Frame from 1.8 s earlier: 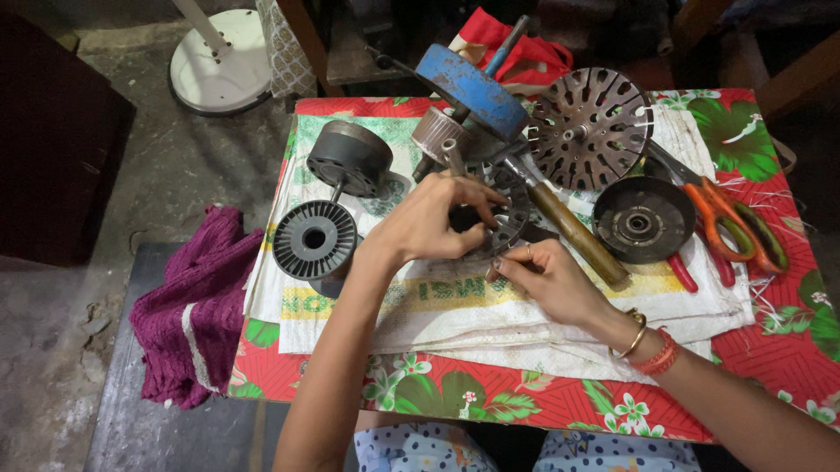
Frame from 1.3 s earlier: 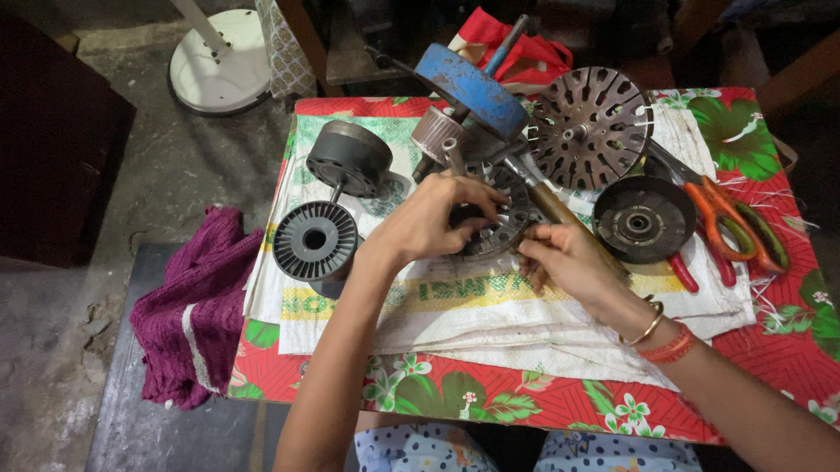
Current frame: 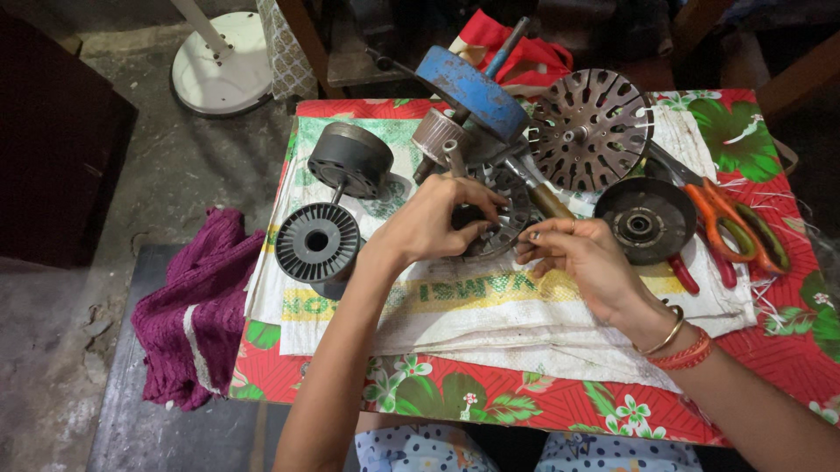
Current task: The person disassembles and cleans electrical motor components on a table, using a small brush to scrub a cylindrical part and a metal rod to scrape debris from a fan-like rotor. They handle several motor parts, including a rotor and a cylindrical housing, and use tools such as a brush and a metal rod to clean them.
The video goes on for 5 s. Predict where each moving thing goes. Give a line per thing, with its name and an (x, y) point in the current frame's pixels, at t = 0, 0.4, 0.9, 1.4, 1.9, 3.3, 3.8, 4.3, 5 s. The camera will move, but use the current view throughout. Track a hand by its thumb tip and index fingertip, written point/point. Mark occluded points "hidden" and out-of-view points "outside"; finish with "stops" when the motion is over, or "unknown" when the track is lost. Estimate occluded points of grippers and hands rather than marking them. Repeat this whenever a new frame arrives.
left hand: (479, 229)/(494, 220) (478, 230)/(495, 219) (480, 230)/(494, 220) (477, 230)/(494, 220) (477, 230)/(493, 219) (485, 230)/(498, 212) (486, 228)/(502, 201) (481, 231)/(501, 208) (474, 235)/(506, 218)
right hand: (539, 237)/(524, 241) (548, 229)/(533, 240) (544, 232)/(528, 238) (530, 242)/(527, 253) (520, 245)/(516, 242) (527, 238)/(509, 222) (521, 255)/(503, 214) (513, 266)/(498, 219) (511, 259)/(516, 246)

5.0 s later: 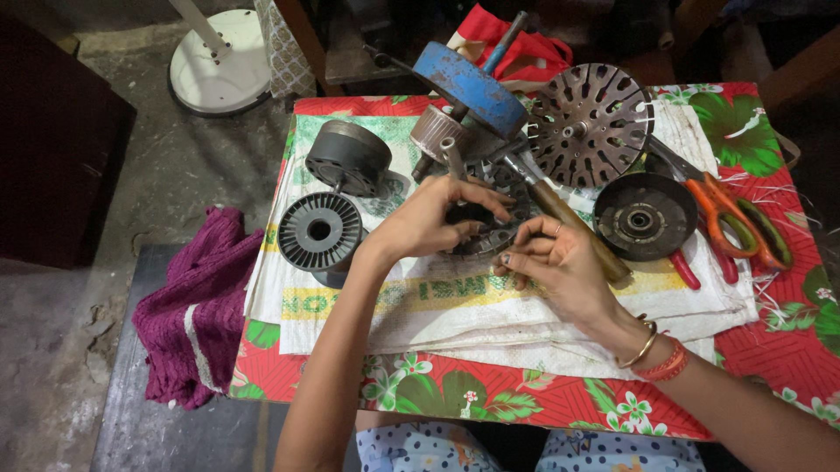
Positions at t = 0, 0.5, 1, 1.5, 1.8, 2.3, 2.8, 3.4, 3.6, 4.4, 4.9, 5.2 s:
right hand: (511, 257)/(515, 243) (507, 262)/(514, 251) (506, 262)/(512, 257) (506, 263)/(502, 264) (524, 251)/(515, 264) (535, 238)/(518, 245) (522, 248)/(518, 260) (517, 277)/(517, 262) (539, 284)/(524, 274) (529, 277)/(506, 269) (527, 263)/(517, 258) (530, 249)/(522, 251)

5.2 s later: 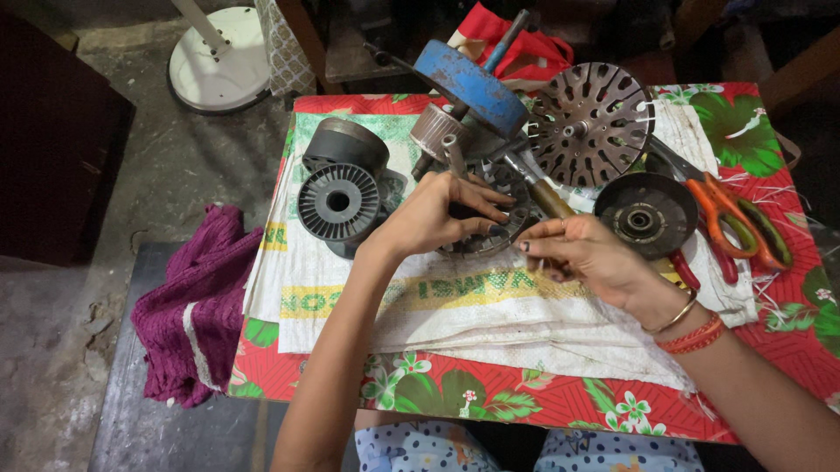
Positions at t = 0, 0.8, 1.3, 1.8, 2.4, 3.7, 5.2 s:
right hand: (530, 247)/(523, 249) (533, 233)/(536, 226) (529, 235)/(532, 229) (536, 235)/(535, 225) (529, 236)/(531, 227) (533, 228)/(532, 223) (512, 212)/(512, 209)

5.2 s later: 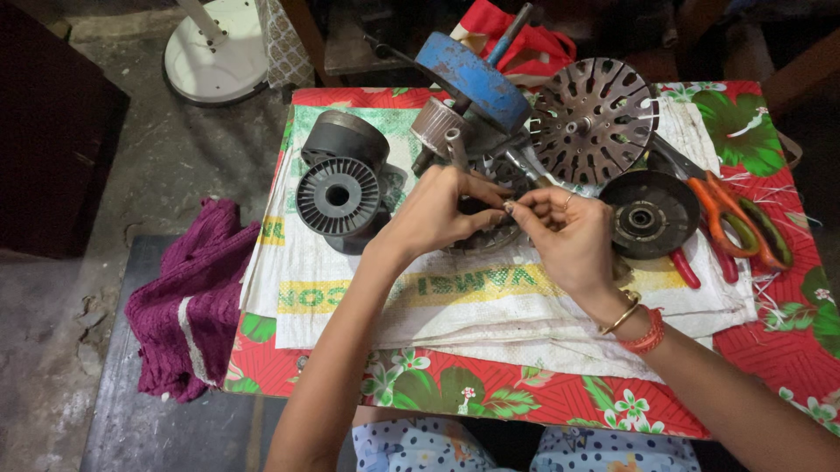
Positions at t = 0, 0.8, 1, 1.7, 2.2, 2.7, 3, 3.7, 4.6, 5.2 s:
left hand: (495, 219)/(503, 202) (481, 210)/(496, 197) (476, 215)/(494, 199) (479, 225)/(474, 216) (477, 228)/(482, 211) (480, 231)/(472, 217) (482, 239)/(487, 210) (491, 221)/(508, 193) (492, 222)/(506, 209) (491, 221)/(503, 209)
right hand: (515, 207)/(514, 205) (520, 231)/(513, 217) (519, 234)/(510, 220) (517, 241)/(503, 214) (493, 247)/(498, 227) (498, 251)/(495, 242) (499, 253)/(497, 243) (489, 264)/(490, 254) (495, 282)/(486, 274) (500, 305)/(458, 260)

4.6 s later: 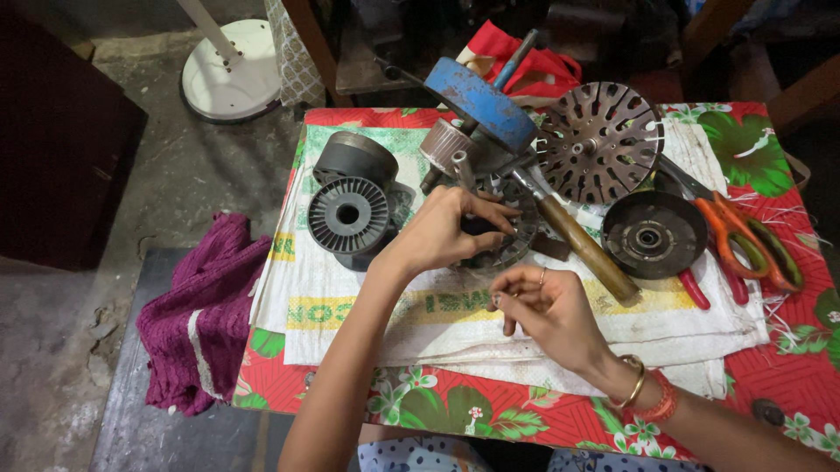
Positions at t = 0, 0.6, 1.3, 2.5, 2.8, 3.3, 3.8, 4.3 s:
right hand: (500, 300)/(491, 292) (505, 325)/(463, 279) (522, 323)/(485, 313) (523, 276)/(529, 304) (521, 275)/(526, 300) (513, 271)/(510, 289) (525, 255)/(521, 274) (527, 253)/(525, 276)

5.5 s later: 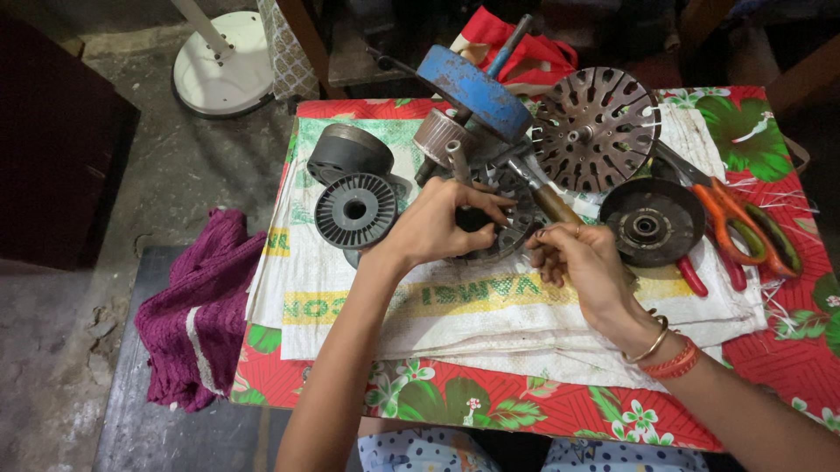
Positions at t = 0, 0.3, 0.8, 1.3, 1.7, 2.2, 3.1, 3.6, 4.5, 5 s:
grey ribbed plastic wire spool: (357, 216) (357, 216) (357, 216) (357, 216) (357, 216) (357, 216) (357, 216) (357, 216) (357, 216) (380, 222)
left hand: (486, 236)/(501, 220) (487, 236)/(500, 221) (488, 235)/(502, 218) (489, 231)/(504, 214) (502, 234)/(502, 217) (484, 229)/(510, 199) (475, 232)/(515, 213) (478, 231)/(516, 213) (453, 240)/(480, 167) (385, 245)/(399, 178)
right hand: (548, 236)/(533, 249) (544, 239)/(525, 244) (533, 243)/(513, 228) (526, 258)/(508, 219) (525, 264)/(510, 217) (531, 256)/(515, 225) (517, 260)/(523, 243) (507, 268)/(518, 267) (510, 263)/(503, 261) (511, 261)/(504, 261)

